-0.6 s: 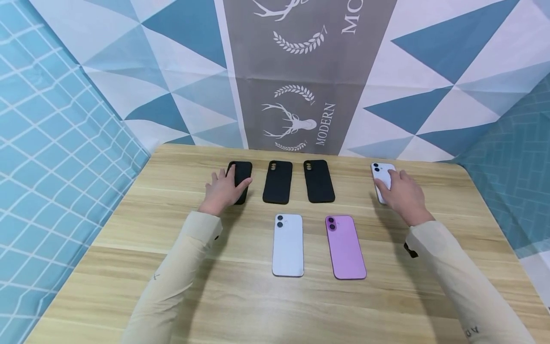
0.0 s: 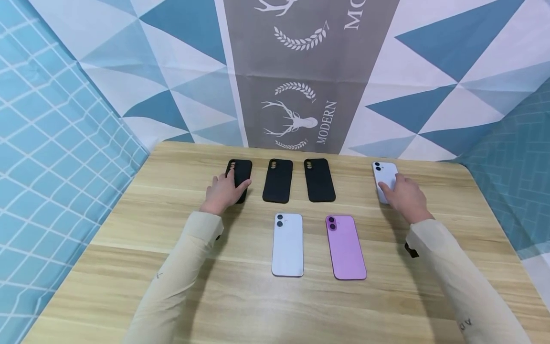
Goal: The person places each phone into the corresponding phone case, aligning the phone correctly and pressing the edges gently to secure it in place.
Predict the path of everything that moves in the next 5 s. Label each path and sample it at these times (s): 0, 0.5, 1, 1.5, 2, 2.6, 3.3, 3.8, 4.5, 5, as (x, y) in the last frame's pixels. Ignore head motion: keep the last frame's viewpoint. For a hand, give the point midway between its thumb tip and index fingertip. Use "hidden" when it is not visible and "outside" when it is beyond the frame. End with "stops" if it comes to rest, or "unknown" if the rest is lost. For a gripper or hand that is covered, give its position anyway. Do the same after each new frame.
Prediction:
left hand: (235, 175) (233, 179) (232, 187) (231, 185) (221, 181) (218, 179) (220, 182) (221, 182) (223, 178) (229, 177)
right hand: (388, 180) (387, 190) (385, 192) (385, 190) (386, 190) (397, 185) (404, 184) (403, 183) (395, 179) (390, 177)

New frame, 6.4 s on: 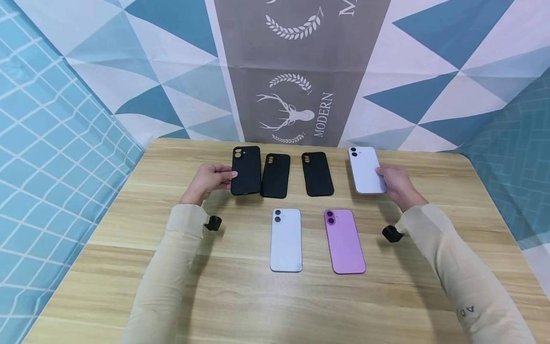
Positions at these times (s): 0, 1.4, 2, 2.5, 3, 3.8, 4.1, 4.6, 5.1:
black phone case: (246, 170) (251, 170) (255, 171) (258, 171) (259, 171) (266, 172) (270, 172) (276, 172) (280, 172)
white phone: (367, 170) (359, 170) (355, 169) (351, 169) (347, 169) (340, 171) (338, 171) (335, 172) (332, 173)
left hand: (229, 172) (234, 172) (239, 173) (242, 173) (243, 172) (250, 173) (254, 173) (260, 173) (264, 173)
right hand: (376, 167) (368, 166) (364, 166) (359, 167) (353, 167) (347, 168) (346, 168) (343, 169) (338, 170)

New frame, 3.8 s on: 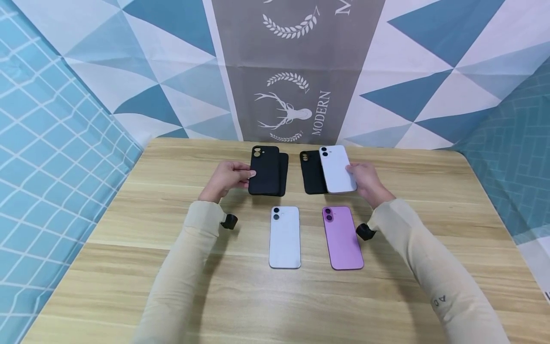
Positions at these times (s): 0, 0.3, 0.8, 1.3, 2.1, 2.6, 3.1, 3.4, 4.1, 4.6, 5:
black phone case: (264, 170) (268, 170) (274, 170) (278, 171) (287, 171) (293, 171) (297, 171) (300, 171) (304, 171) stops
white phone: (338, 169) (335, 169) (333, 170) (330, 171) (324, 171) (322, 172) (319, 172) (318, 173) (313, 172) stops
left hand: (248, 172) (252, 171) (259, 172) (262, 171) (271, 171) (276, 171) (280, 171) (283, 172) (287, 173) (291, 174) (292, 176)
right hand: (345, 166) (343, 166) (340, 167) (335, 168) (330, 168) (328, 169) (326, 169) (325, 169) (320, 168) stops

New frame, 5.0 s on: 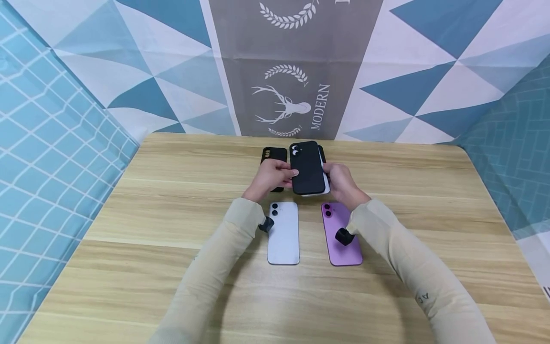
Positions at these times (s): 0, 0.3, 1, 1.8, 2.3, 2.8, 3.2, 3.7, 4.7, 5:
black phone case: (307, 167) (308, 168) (309, 168) (311, 168) (309, 175) (308, 180) (307, 178) (299, 165) (291, 152) (289, 153)
white phone: (311, 169) (310, 169) (310, 169) (311, 168) (309, 176) (308, 180) (307, 178) (299, 165) (292, 153) (289, 154)
left hand: (291, 171) (293, 174) (295, 173) (280, 154) (280, 159) (281, 169) (281, 168) (271, 160) (263, 155) (261, 156)
right hand: (317, 166) (316, 165) (311, 161) (314, 161) (310, 166) (306, 169) (305, 167) (313, 155) (314, 165) (313, 166)

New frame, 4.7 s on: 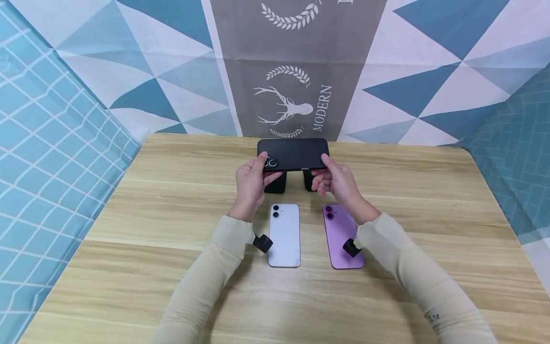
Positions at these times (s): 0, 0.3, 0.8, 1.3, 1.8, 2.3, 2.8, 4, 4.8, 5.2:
black phone case: (293, 154) (291, 155) (289, 156) (290, 152) (291, 150) (288, 154) (290, 162) (303, 176) (309, 156) (308, 153)
white phone: (293, 155) (291, 156) (289, 157) (290, 153) (291, 151) (288, 155) (290, 163) (303, 176) (309, 157) (308, 154)
left hand: (264, 157) (262, 157) (261, 155) (265, 153) (285, 157) (280, 159) (276, 166) (290, 173) (296, 182) (293, 176)
right hand: (315, 166) (314, 167) (306, 169) (303, 167) (304, 165) (308, 163) (311, 154) (305, 160) (320, 147) (321, 147)

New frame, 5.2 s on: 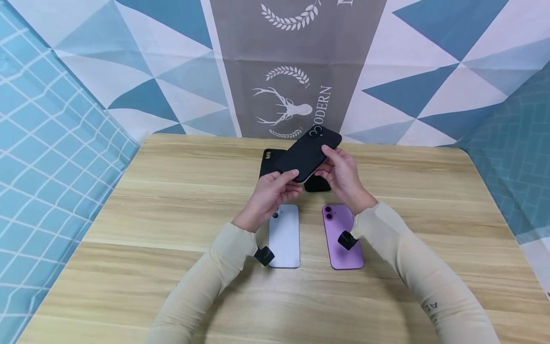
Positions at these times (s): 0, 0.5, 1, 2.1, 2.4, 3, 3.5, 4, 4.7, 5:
black phone case: (308, 154) (306, 154) (304, 160) (300, 154) (300, 151) (291, 152) stops
white phone: (308, 155) (306, 155) (304, 162) (300, 155) (300, 153) (291, 154) stops
left hand: (292, 177) (285, 174) (277, 175) (267, 158) (275, 162) (302, 162) (298, 162) (298, 164) stops
right hand: (321, 148) (322, 146) (328, 157) (323, 160) (324, 159) (312, 159) (316, 167) (316, 166) (304, 170) (305, 170)

